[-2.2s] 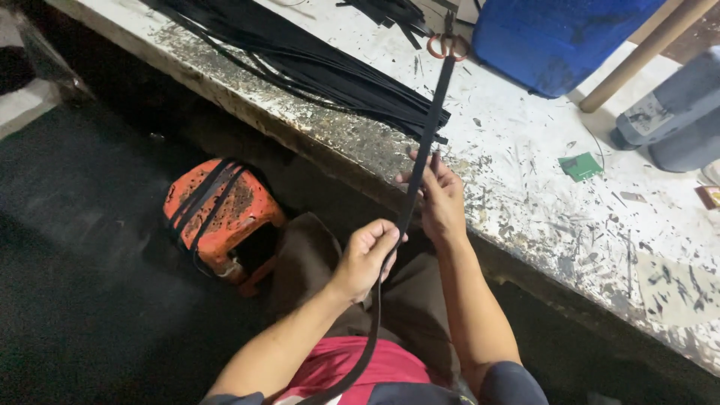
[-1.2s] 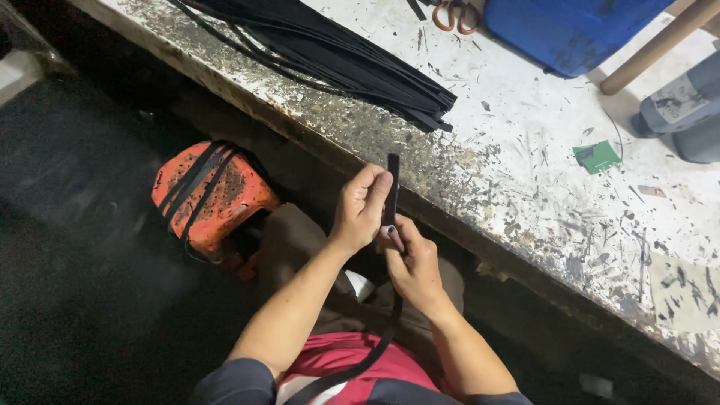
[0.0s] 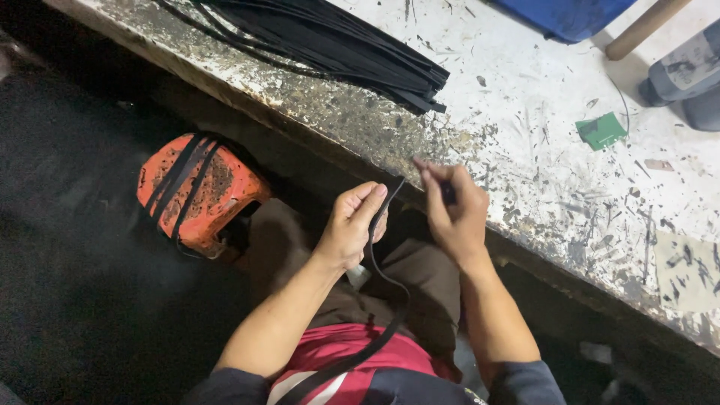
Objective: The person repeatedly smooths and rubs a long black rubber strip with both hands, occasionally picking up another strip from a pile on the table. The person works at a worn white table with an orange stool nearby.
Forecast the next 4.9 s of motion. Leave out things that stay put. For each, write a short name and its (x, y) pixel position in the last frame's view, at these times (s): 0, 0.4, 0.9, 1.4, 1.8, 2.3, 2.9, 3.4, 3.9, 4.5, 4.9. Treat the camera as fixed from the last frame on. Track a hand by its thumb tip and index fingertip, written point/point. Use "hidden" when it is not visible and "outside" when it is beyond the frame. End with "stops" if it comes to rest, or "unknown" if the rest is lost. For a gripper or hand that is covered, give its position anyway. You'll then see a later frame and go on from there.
small reddish sandpaper roll: (423, 166) (390, 197) (399, 190) (422, 160) (417, 154) (426, 164) (452, 163) (395, 189) (413, 169) (374, 204) (405, 171)
right hand: (419, 180)/(427, 187) (401, 199)/(408, 204) (404, 191)/(413, 194) (421, 168)/(423, 160) (414, 159)/(411, 163) (412, 189)/(406, 172) (452, 176)/(452, 159) (405, 196)/(403, 181) (406, 187)/(402, 176) (388, 203)/(383, 192) (397, 190)/(393, 180)

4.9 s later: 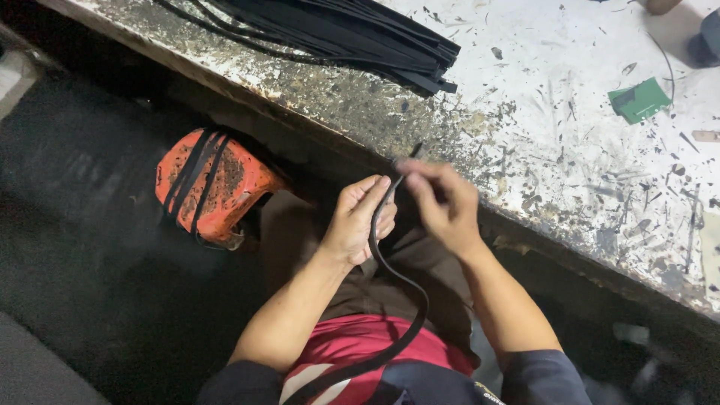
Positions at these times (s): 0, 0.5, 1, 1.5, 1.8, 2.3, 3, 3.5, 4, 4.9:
long black rubber strip: (396, 273) (396, 269) (399, 265) (398, 262) (394, 264) (391, 265) (384, 261) (382, 263) (378, 261) (395, 253)
small reddish sandpaper roll: (404, 168) (401, 169) (437, 129) (382, 196) (378, 204) (374, 204) (396, 175) (422, 151) (439, 147) (370, 207)
left hand: (388, 181)/(388, 202) (394, 171)/(395, 194) (403, 170)/(411, 190) (398, 175)/(406, 188) (396, 174)/(400, 191) (392, 176)/(397, 193) (395, 178)/(400, 196) (393, 177)/(396, 195) (392, 170)/(391, 193) (392, 171)/(394, 185)
right hand: (397, 188)/(391, 178) (414, 175)/(403, 155) (444, 134)/(432, 128) (398, 190)/(388, 176) (392, 202)/(384, 191) (389, 194)/(380, 182) (407, 176)/(398, 164) (417, 170)/(407, 154) (436, 162)/(425, 142) (386, 202)/(373, 190)

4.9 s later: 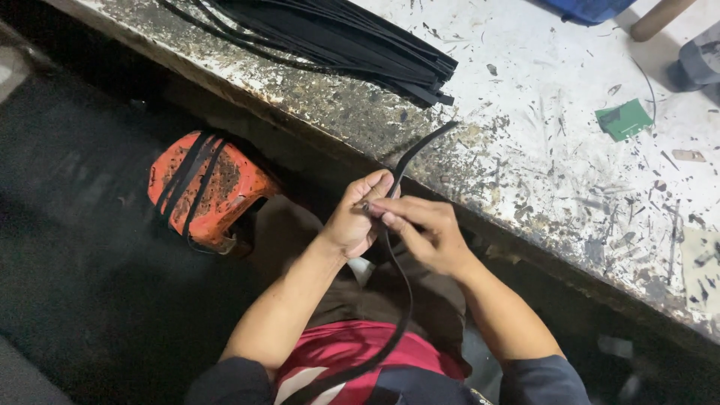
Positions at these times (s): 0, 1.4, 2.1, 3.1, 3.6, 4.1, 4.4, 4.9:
long black rubber strip: (394, 256) (400, 253) (399, 245) (390, 247) (382, 245) stops
small reddish sandpaper roll: (372, 209) (430, 150) (407, 169) (404, 171) (390, 185) (405, 182) (378, 205) (396, 176)
left hand: (394, 176)/(395, 190) (399, 180)/(399, 196) (404, 172)/(403, 187) (395, 188)/(393, 205) (392, 194)/(388, 210) (391, 193)/(386, 214) (390, 199)/(384, 213) (393, 192)/(389, 213)
right hand: (389, 205)/(376, 192) (424, 164)/(412, 152) (414, 177)/(404, 162) (401, 184)/(393, 173) (393, 190)/(383, 180) (412, 186)/(403, 174) (390, 204)/(381, 189) (403, 179)/(392, 177)

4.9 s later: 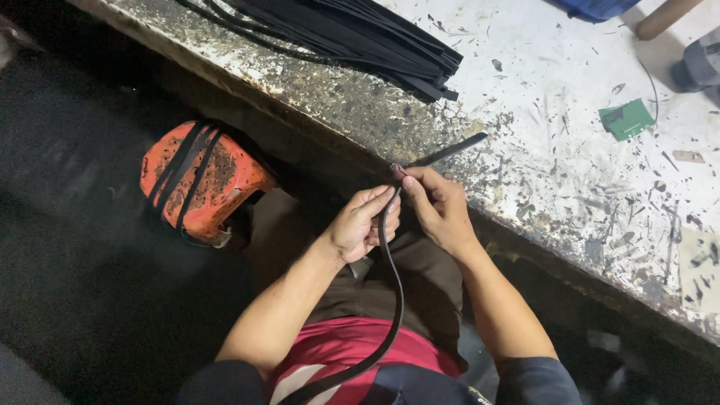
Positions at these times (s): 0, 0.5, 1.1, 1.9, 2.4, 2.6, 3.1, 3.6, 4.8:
long black rubber strip: (384, 242) (385, 237) (386, 236) (392, 230) (386, 232) (385, 231) (386, 233) (381, 233) (395, 229)
small reddish sandpaper roll: (399, 172) (389, 200) (412, 174) (407, 179) (422, 176) (398, 206) (389, 210) (383, 223) (409, 195)
left hand: (395, 188)/(391, 209) (394, 197)/(397, 212) (397, 195)/(395, 213) (407, 186)/(407, 203) (400, 202)/(397, 219) (399, 200)/(400, 218) (400, 204)/(398, 217) (397, 203)/(399, 214) (404, 208)/(406, 223)
right hand: (406, 175)/(395, 172) (399, 196)/(390, 187) (403, 193)/(395, 180) (415, 182)/(409, 178) (413, 190)/(409, 184) (396, 213)/(394, 207) (401, 197)/(398, 195) (391, 221)/(390, 218) (413, 201)/(405, 192)

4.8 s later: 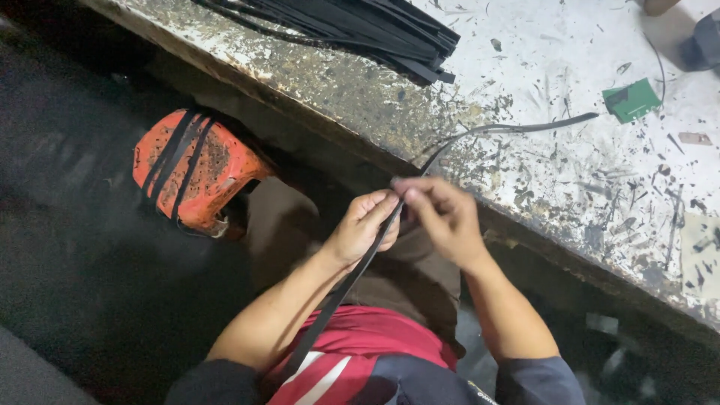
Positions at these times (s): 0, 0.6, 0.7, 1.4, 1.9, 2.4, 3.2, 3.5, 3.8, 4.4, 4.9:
long black rubber strip: (388, 220) (391, 219) (385, 224) (396, 216) (392, 217) (391, 213) (398, 220) (394, 224) (410, 203) (386, 218) (399, 202)
small reddish sandpaper roll: (402, 186) (417, 172) (388, 204) (434, 164) (402, 195) (359, 250) (401, 201) (396, 212) (390, 215) (385, 205) (374, 216)
left hand: (398, 199)/(400, 215) (395, 200)/(392, 219) (395, 200)/(393, 219) (394, 206)/(385, 226) (395, 203)/(396, 218) (400, 196)/(401, 216) (394, 215)/(398, 226) (391, 216)/(394, 231) (385, 215)/(384, 233) (383, 209)/(383, 224) (386, 202)/(384, 221)
right hand: (406, 192)/(397, 182) (408, 188)/(398, 182) (396, 200)/(387, 195) (433, 168)/(424, 165) (396, 211)/(388, 202) (364, 248)/(352, 245) (410, 202)/(404, 199) (405, 210)/(396, 204) (394, 216)/(386, 206) (384, 214)/(376, 212) (385, 214)/(377, 207)

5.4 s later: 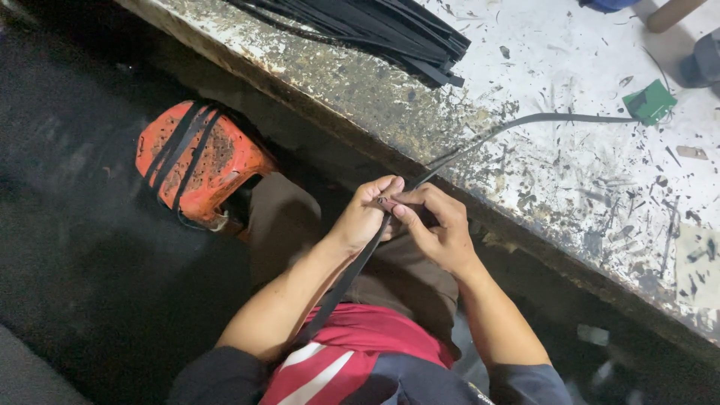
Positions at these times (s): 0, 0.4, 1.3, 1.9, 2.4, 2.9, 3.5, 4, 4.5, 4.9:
long black rubber strip: (414, 186) (411, 201) (404, 204) (400, 201) (407, 200) (396, 202) (411, 190) (412, 189) (412, 186) (400, 195)
small reddish sandpaper roll: (388, 204) (421, 175) (408, 179) (405, 180) (410, 171) (407, 193) (424, 167) (382, 201) (426, 168) (404, 174)
left hand: (402, 181)/(402, 198) (397, 210)/(398, 228) (392, 207)/(395, 223) (393, 203)/(394, 222) (385, 206)/(385, 222) (384, 201)/(382, 221) (385, 209)/(386, 223) (381, 204)/(381, 217) (381, 210)/(384, 225) (379, 205)/(381, 223)
right hand: (395, 207)/(393, 193) (423, 178)/(422, 180) (416, 183)/(411, 180) (411, 183)/(400, 188) (416, 181)/(402, 173) (405, 185)/(390, 183) (423, 174)/(407, 171) (390, 205)/(380, 190) (425, 170)/(413, 163) (402, 187)/(392, 172)

